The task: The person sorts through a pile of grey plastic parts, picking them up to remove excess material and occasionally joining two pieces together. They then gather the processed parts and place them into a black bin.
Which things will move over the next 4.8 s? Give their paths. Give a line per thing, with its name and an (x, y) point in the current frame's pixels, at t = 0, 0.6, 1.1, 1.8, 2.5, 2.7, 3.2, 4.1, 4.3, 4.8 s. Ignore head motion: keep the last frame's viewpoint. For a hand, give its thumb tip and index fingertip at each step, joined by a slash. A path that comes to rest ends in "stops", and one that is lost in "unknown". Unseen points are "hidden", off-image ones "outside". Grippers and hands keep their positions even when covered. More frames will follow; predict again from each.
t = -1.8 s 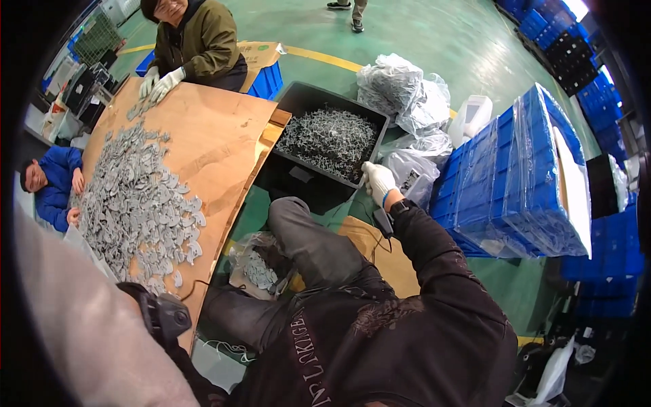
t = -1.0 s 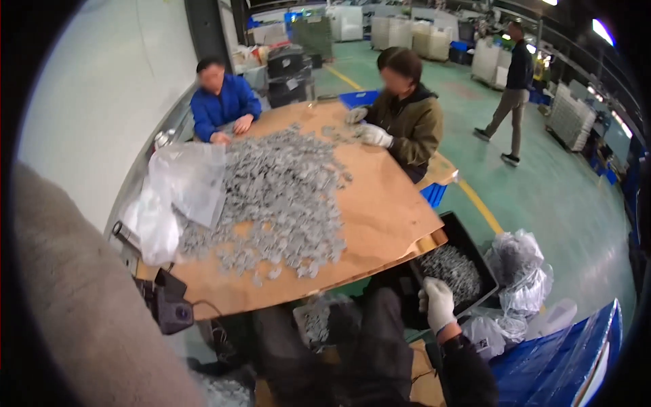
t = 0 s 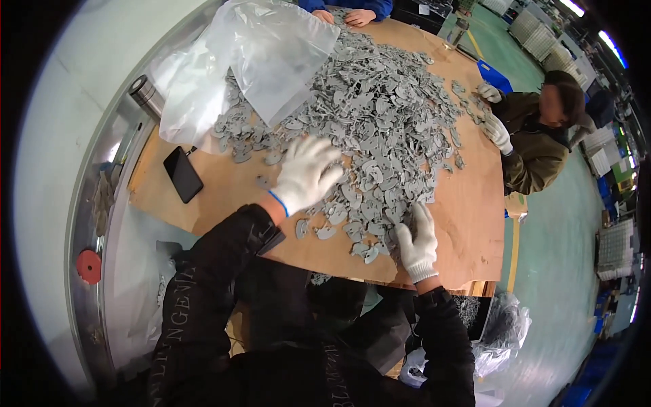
grey plastic sprue with parts: hidden hidden (334, 109) (349, 126) (367, 159) (368, 164) (364, 155) (401, 193) stops
left hand: (335, 176)/(335, 148) (345, 139)/(358, 122) (326, 117)/(333, 106) (341, 135)/(339, 123) (363, 152)/(375, 156) (359, 157)/(368, 159) (357, 154)/(364, 157) (401, 200)/(395, 195) (397, 199)/(391, 199) (393, 201)/(389, 198)
right hand: (396, 229)/(415, 205) (406, 227)/(422, 208) (409, 225)/(425, 209) (385, 160)/(380, 145) (416, 164)/(404, 152) (406, 168)/(396, 156) (408, 177)/(402, 163) (429, 195)/(422, 177) (408, 193)/(419, 176) (409, 195)/(412, 184)

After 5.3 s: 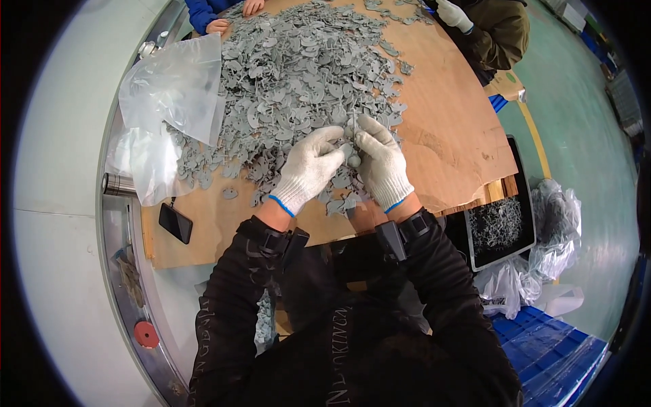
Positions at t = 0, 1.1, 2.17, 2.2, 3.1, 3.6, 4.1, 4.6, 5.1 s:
grey plastic sprue with parts: (352, 132) (399, 134) hidden hidden hidden hidden hidden hidden hidden
left hand: (345, 150)/(345, 139) (296, 122)/(296, 118) (283, 180)/(283, 153) (277, 185)/(276, 159) (267, 148)/(266, 134) (278, 153)/(276, 140) (275, 148)/(271, 143) (252, 116)/(254, 110) (276, 115)/(273, 111)
right hand: (363, 134)/(359, 120) (412, 147)/(401, 128) (529, 231)/(535, 224) (527, 233)/(534, 225) (554, 211)/(554, 203) (546, 218)/(546, 207) (540, 197)/(541, 187) (357, 112)/(345, 99) (343, 124)/(337, 112)

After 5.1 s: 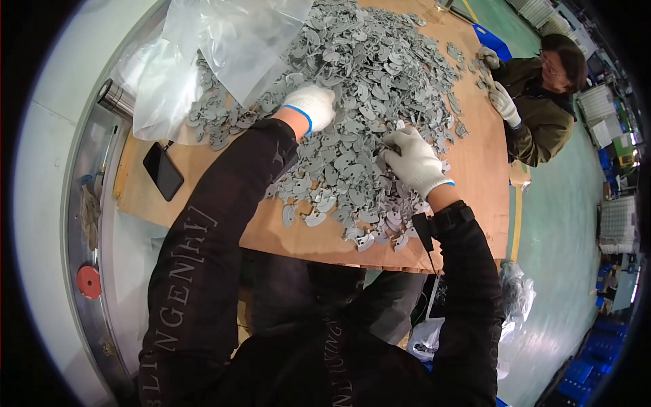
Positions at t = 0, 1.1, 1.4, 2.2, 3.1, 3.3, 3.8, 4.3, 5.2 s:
grey plastic sprue with parts: (392, 137) (393, 168) (381, 164) (373, 167) (382, 192) (380, 192) (419, 233) (439, 240) (475, 304)
grey plastic sprue: hidden hidden hidden hidden hidden hidden hidden (412, 154) (471, 278)
left hand: (328, 109)/(325, 102) (354, 130)/(362, 135) (371, 149)/(368, 154) (362, 164)/(353, 159) (373, 186)/(366, 195) (368, 184)/(360, 196) (334, 149)/(323, 160) (413, 154)/(401, 144) (484, 262)/(485, 269)
right hand: (391, 155)/(389, 139) (408, 160)/(402, 163) (395, 162)/(380, 159) (389, 172)/(378, 174) (407, 181)/(379, 172) (400, 186)/(378, 183) (426, 235)/(417, 236) (436, 243)/(427, 245) (475, 302)/(475, 296)

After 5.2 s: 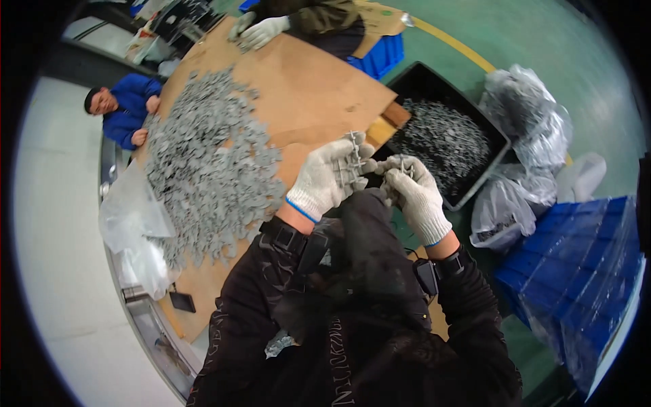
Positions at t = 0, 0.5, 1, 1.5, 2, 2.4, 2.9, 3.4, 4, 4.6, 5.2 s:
bunch of grey plastic sprues: hidden hidden hidden hidden hidden (199, 210) (191, 219) (205, 219) (189, 231) (182, 267) (195, 273)
left hand: (341, 137)/(357, 138) (452, 121)/(454, 116) (237, 240)/(227, 229) (232, 209)/(219, 192) (194, 224)/(190, 216) (195, 220)/(197, 211) (184, 222)/(190, 213) (202, 223)/(199, 213) (181, 225)/(187, 217) (172, 266)/(172, 260) (188, 268)/(189, 265)
right hand: (393, 168)/(390, 163) (483, 151)/(485, 132) (341, 182)/(330, 169) (268, 190)/(256, 168) (272, 184)/(263, 162) (271, 184)/(263, 163) (269, 185)/(261, 164) (268, 187)/(262, 165) (267, 187)/(260, 166) (271, 183)/(264, 163) unknown

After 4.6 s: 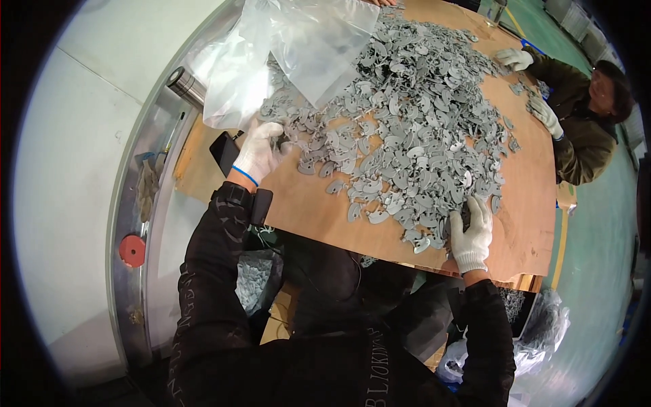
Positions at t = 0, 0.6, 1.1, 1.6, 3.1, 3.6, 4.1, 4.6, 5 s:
bunch of grey plastic sprues: (285, 140) (289, 163) (295, 174) (300, 142) (318, 140) (306, 183) (307, 181) (304, 174) (458, 248)
grey plastic sprue: hidden hidden hidden hidden hidden hidden (380, 106) (420, 152) (492, 276)
left hand: (276, 128)/(284, 122) (290, 151)/(292, 148) (297, 166)/(295, 164) (305, 145)/(302, 139) (314, 135)/(314, 139) (309, 177)/(311, 180) (306, 176)/(309, 179) (307, 168)/(314, 170) (459, 232)/(465, 237)

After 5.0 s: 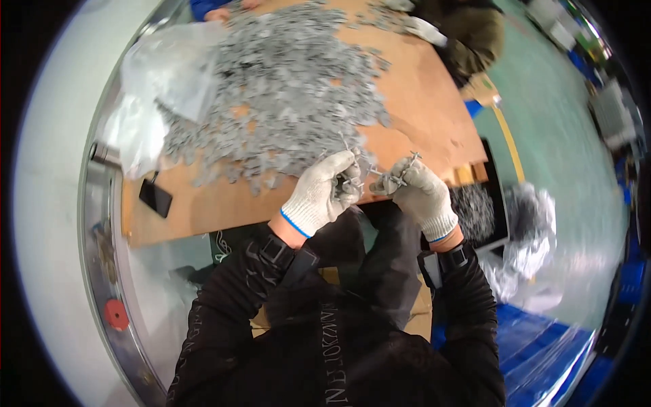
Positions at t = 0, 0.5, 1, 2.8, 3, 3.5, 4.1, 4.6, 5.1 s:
clear plastic bag: (175, 69) (175, 69) (175, 69) (126, 103) (148, 85) (159, 79) stops
bunch of grey plastic sprues: (351, 168) (482, 218) hidden hidden hidden hidden hidden hidden hidden
grey plastic sprue: (399, 175) (493, 237) hidden hidden hidden hidden hidden hidden hidden
left hand: (342, 153)/(352, 155) (490, 202)/(491, 208) (509, 196)/(514, 190) (91, 111)/(88, 113) (127, 85)/(127, 84) (185, 110)/(187, 103) (203, 93)/(199, 91) (196, 108)/(201, 107) (199, 107)/(209, 110)
right hand: (415, 171)/(401, 169) (501, 235)/(495, 229) (503, 218)/(505, 210) (406, 142)/(408, 129) (416, 143)/(418, 130) (409, 142)/(411, 130) (408, 143)/(411, 131) stops

